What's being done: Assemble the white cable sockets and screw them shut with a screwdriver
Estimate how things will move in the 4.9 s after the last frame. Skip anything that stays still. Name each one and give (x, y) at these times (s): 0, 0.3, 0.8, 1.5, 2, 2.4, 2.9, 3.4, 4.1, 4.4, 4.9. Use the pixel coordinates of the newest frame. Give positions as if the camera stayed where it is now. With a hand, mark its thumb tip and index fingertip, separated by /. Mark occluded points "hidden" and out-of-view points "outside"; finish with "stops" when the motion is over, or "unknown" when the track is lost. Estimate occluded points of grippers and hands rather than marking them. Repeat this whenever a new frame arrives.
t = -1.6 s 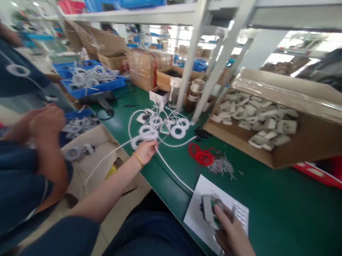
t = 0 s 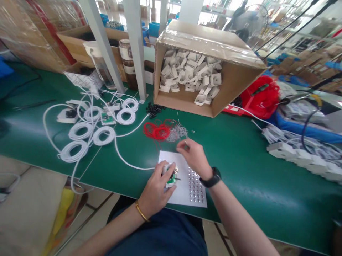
white socket with green circuit board and coiled cable: (170, 176) (171, 177) (171, 177) (173, 169) (172, 166) (168, 171) (169, 173) (171, 174) (173, 177) (171, 176) (175, 178)
thin metal hand tool: (186, 144) (193, 142) (207, 137) (208, 143) (214, 154) (176, 167) (182, 155) (178, 154) (173, 153) (178, 154) (187, 156)
red rubber sealing ring: hidden hidden (192, 143) (199, 148) (200, 154) (174, 184) (171, 172) (172, 175) (174, 176) (172, 175) (175, 178)
left hand: (172, 186)/(175, 166) (173, 187)/(175, 165) (172, 187)/(173, 167) (175, 181)/(169, 154) (178, 179)/(172, 156) (176, 185)/(171, 159) (174, 189)/(171, 163) (173, 192)/(164, 159) (175, 193)/(171, 165) (173, 191)/(169, 165) (175, 195)/(169, 165)
right hand: (179, 150)/(178, 151) (170, 144)/(170, 145) (196, 142)/(198, 146) (205, 151)/(207, 152) (209, 161)/(212, 165) (173, 172)/(174, 174) (176, 160)/(178, 164) (171, 161)/(170, 161) (172, 160)/(178, 164) (178, 164)/(177, 166) (178, 162)/(179, 166)

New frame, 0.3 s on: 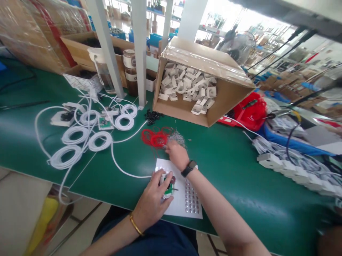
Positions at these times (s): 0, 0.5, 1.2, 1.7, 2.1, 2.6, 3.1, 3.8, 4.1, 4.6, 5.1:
white socket with green circuit board and coiled cable: (168, 186) (168, 186) (170, 177) (170, 174) (167, 179) (167, 181) (169, 183) (171, 186) (169, 185) (173, 187) (173, 188)
thin metal hand tool: (191, 150) (205, 146) (204, 151) (212, 164) (175, 175) (181, 164) (177, 162) (172, 161) (177, 162) (185, 165) (174, 165)
red rubber sealing ring: hidden (190, 152) (195, 156) (199, 163) (173, 193) (170, 181) (171, 183) (172, 185) (170, 184) (174, 186) (173, 187)
left hand: (169, 196)/(172, 173) (168, 196)/(170, 175) (172, 189)/(166, 161) (175, 188)/(170, 164) (174, 194)/(170, 168) (172, 199)/(170, 171) (171, 201)/(163, 167) (172, 202)/(170, 173) (171, 201)/(168, 173) (173, 205)/(168, 174) (173, 205)/(169, 179)
right hand: (167, 151)/(167, 152) (194, 151)/(195, 154) (201, 159)/(203, 160) (207, 171)/(210, 175) (172, 180)/(173, 183) (175, 169)/(177, 173) (170, 169)/(169, 169) (171, 168)/(176, 173) (177, 173)/(175, 174) stops

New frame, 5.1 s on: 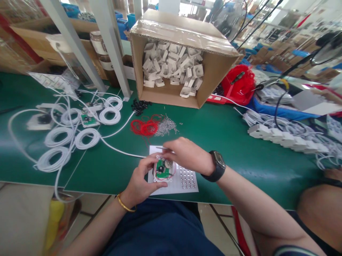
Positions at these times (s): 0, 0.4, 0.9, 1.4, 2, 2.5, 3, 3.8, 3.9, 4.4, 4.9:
thin metal hand tool: (163, 148) (174, 152) (167, 144) (160, 148) (160, 148) (163, 149) (177, 151) (178, 163) (176, 162) (180, 166) (180, 168)
left hand: (166, 185)/(158, 162) (165, 186)/(160, 163) (167, 186)/(155, 154) (166, 188)/(157, 156) (166, 188)/(161, 162) (164, 186)/(162, 159) (162, 185)/(161, 158) (160, 162)/(164, 157) (162, 161)/(164, 156) (156, 160)/(161, 152) (166, 174)/(159, 149)
right hand: (165, 155)/(167, 158) (170, 159)/(166, 160) (163, 154)/(165, 156) (163, 155)/(167, 158) (163, 156)/(166, 158) (167, 156)/(168, 158) (170, 158)/(167, 160) (171, 163)/(169, 167) (171, 165)/(168, 165) (171, 168)/(168, 164) (165, 172)/(166, 163)

